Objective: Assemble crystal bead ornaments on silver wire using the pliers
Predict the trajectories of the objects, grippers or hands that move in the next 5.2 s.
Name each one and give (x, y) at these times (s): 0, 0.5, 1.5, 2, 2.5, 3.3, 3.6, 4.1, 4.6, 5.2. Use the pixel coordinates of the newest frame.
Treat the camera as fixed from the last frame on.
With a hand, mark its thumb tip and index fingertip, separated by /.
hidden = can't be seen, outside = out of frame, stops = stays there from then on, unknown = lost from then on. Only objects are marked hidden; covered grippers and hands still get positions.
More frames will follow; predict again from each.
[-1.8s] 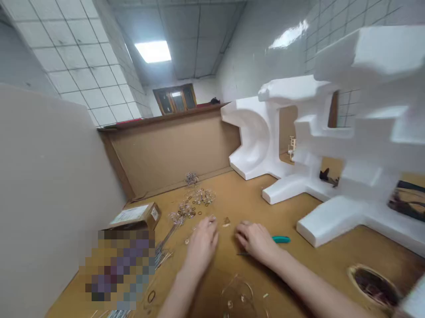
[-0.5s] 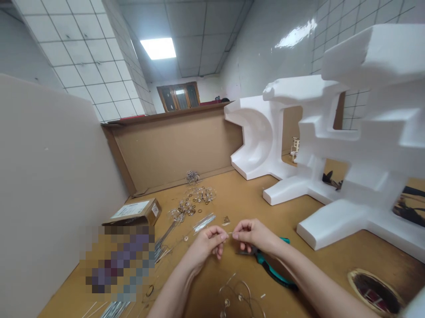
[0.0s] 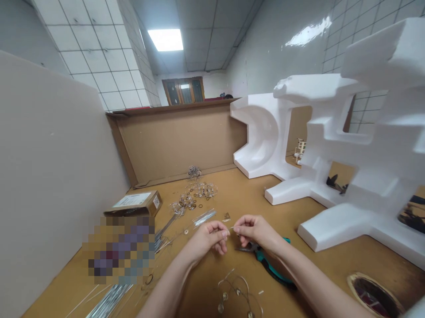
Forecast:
green-handled needle-nose pliers: (264, 255) (264, 255) (268, 245) (262, 239) (261, 241) (261, 241) (267, 237) (271, 232) (264, 224) (257, 241)
short silver wire piece: (231, 230) (232, 236) (225, 237) (229, 242) (229, 244) (229, 249) (231, 239) (221, 241) (226, 232) (228, 242)
left hand: (230, 232)/(227, 235) (233, 233)/(230, 238) (226, 233)/(223, 237) (228, 236)/(224, 240) (229, 238)/(225, 242) (230, 244)/(226, 247) (234, 231)/(230, 236) (228, 234)/(217, 243) (228, 234)/(219, 241) (232, 237)/(223, 245)
right hand: (233, 228)/(236, 230) (237, 235)/(236, 233) (277, 239)/(269, 227) (271, 226)/(263, 218) (274, 226)/(263, 219) (275, 227)/(263, 222) (286, 238)/(277, 234) (291, 231)/(274, 223) (276, 216)/(263, 205) (275, 226)/(257, 222)

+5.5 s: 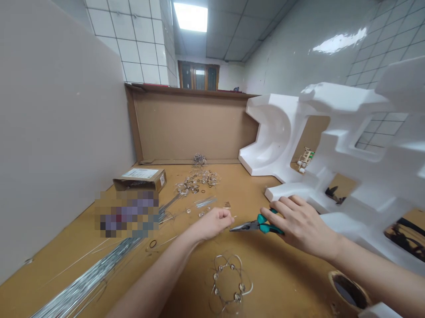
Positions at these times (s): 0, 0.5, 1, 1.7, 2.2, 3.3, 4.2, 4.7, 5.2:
green-handled needle-nose pliers: (263, 225) (263, 236) (263, 242) (268, 242) stops
crystal bead and wire ring ornament: (229, 283) (229, 283) (229, 283) (229, 283) (231, 279) (230, 276) (226, 277) (227, 262) (230, 259)
short silver wire piece: (232, 223) (234, 226) (227, 215) (238, 235) (234, 236) (230, 251) (229, 247) hidden hidden
left hand: (236, 219)/(227, 226) (235, 218)/(231, 228) (226, 219)/(222, 227) (237, 241)/(235, 245) (218, 272)/(215, 256) (221, 265)/(227, 261) (225, 250)/(225, 254) (220, 241)/(216, 241) (221, 247)/(229, 248)
right hand: (279, 218)/(263, 214) (270, 248)/(261, 234) (264, 250)/(265, 240) (243, 231)/(239, 235) (236, 234)/(234, 241) (235, 251)/(237, 260) (234, 248)/(231, 248) (243, 262)/(238, 264) (238, 251)/(232, 248)

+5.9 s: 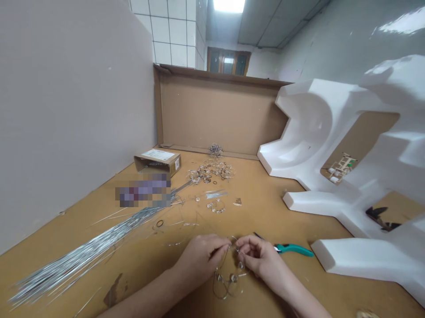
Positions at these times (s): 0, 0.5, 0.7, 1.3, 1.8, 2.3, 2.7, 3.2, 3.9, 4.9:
green-handled needle-nose pliers: (278, 251) (278, 251) (278, 251) (278, 251) (281, 260) (281, 269) (274, 268) (275, 270) (275, 289) (274, 262)
crystal bead and wire ring ornament: (230, 266) (230, 267) (230, 269) (228, 275) (227, 275) (225, 283) (227, 286) (229, 286) (227, 289) (231, 289)
left hand: (227, 246)/(231, 255) (227, 244)/(231, 254) (228, 242)/(231, 253) (228, 238)/(228, 249) (226, 238)/(225, 248) (227, 244)/(226, 254) (229, 245)/(229, 256) (230, 249)/(231, 260) (224, 250)/(228, 262) (226, 260)/(234, 266)
right hand: (237, 257)/(236, 248) (240, 257)/(236, 255) (239, 257)/(235, 259) (249, 248)/(242, 245) (302, 285)/(277, 246) (302, 281)/(291, 272) (302, 278)/(288, 274) (294, 282)/(288, 278) (300, 309)/(289, 301) (239, 276)/(231, 253)

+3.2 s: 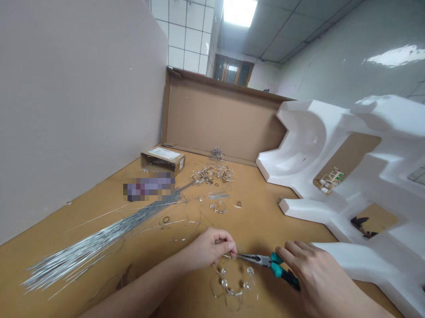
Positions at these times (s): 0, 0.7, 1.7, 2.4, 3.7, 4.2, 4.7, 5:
green-handled needle-nose pliers: (275, 264) (275, 280) (275, 257) stops
left hand: (237, 244)/(236, 254) (229, 246)/(232, 257) (231, 255)/(237, 260) (228, 253)/(234, 256) (228, 252)/(228, 259) (228, 250)/(232, 253) (241, 249)/(236, 250) (240, 252)/(235, 254)
right hand: (291, 276)/(286, 272) (295, 298)/(285, 292) (242, 270)/(234, 249) (238, 255)/(240, 263) (243, 263)/(239, 265) (242, 259)/(240, 263) (238, 258)/(238, 265) (246, 260)/(240, 261)

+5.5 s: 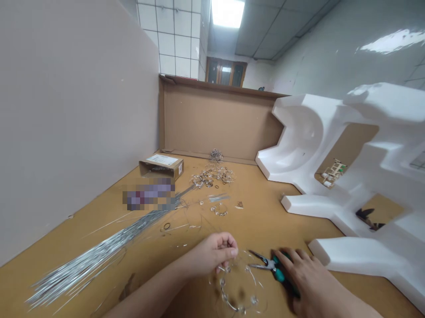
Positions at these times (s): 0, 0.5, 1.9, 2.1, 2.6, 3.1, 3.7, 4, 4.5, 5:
green-handled needle-nose pliers: (277, 269) (295, 269) (270, 274) (270, 275) (273, 277) (272, 277) (273, 278) (278, 276) (284, 268) (272, 254)
crystal bead and wire ring ornament: (238, 287) (235, 282) (233, 287) (232, 287) (233, 285) (237, 285) (234, 284) (235, 281) (240, 273) (238, 270)
left hand: (240, 252)/(234, 252) (239, 249)/(233, 251) (246, 259)/(241, 261) (246, 261)/(240, 262) (245, 261)/(241, 263) (246, 261)/(242, 263) (242, 259)/(241, 261) (237, 252)/(237, 257) (237, 247)/(235, 250) (237, 241)/(232, 244)
right hand: (299, 290)/(272, 253) (311, 286)/(295, 268) (289, 283)/(279, 273) (290, 285)/(281, 277) (297, 292)/(282, 279) (308, 293)/(279, 269) (301, 295)/(283, 277) (300, 291)/(285, 271) (290, 278)/(289, 267) (271, 258)/(270, 246)

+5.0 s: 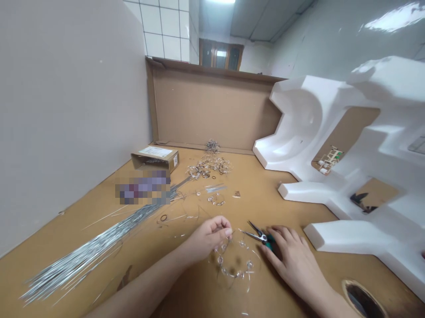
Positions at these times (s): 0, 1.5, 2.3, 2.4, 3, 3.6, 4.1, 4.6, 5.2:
crystal bead and wire ring ornament: (234, 257) (234, 250) (237, 240) (237, 239) (230, 243) (228, 259) stops
left hand: (234, 230)/(229, 233) (231, 233)/(231, 230) (224, 220)/(223, 229) (227, 224)/(225, 229) (222, 226)/(220, 227) (227, 236)/(226, 244) stops
right hand: (267, 244)/(266, 233) (237, 235)/(239, 240) (245, 225)/(245, 230) (245, 225)/(245, 230) (242, 236)/(237, 229) (237, 213)/(232, 216) (216, 193)/(214, 187) unknown

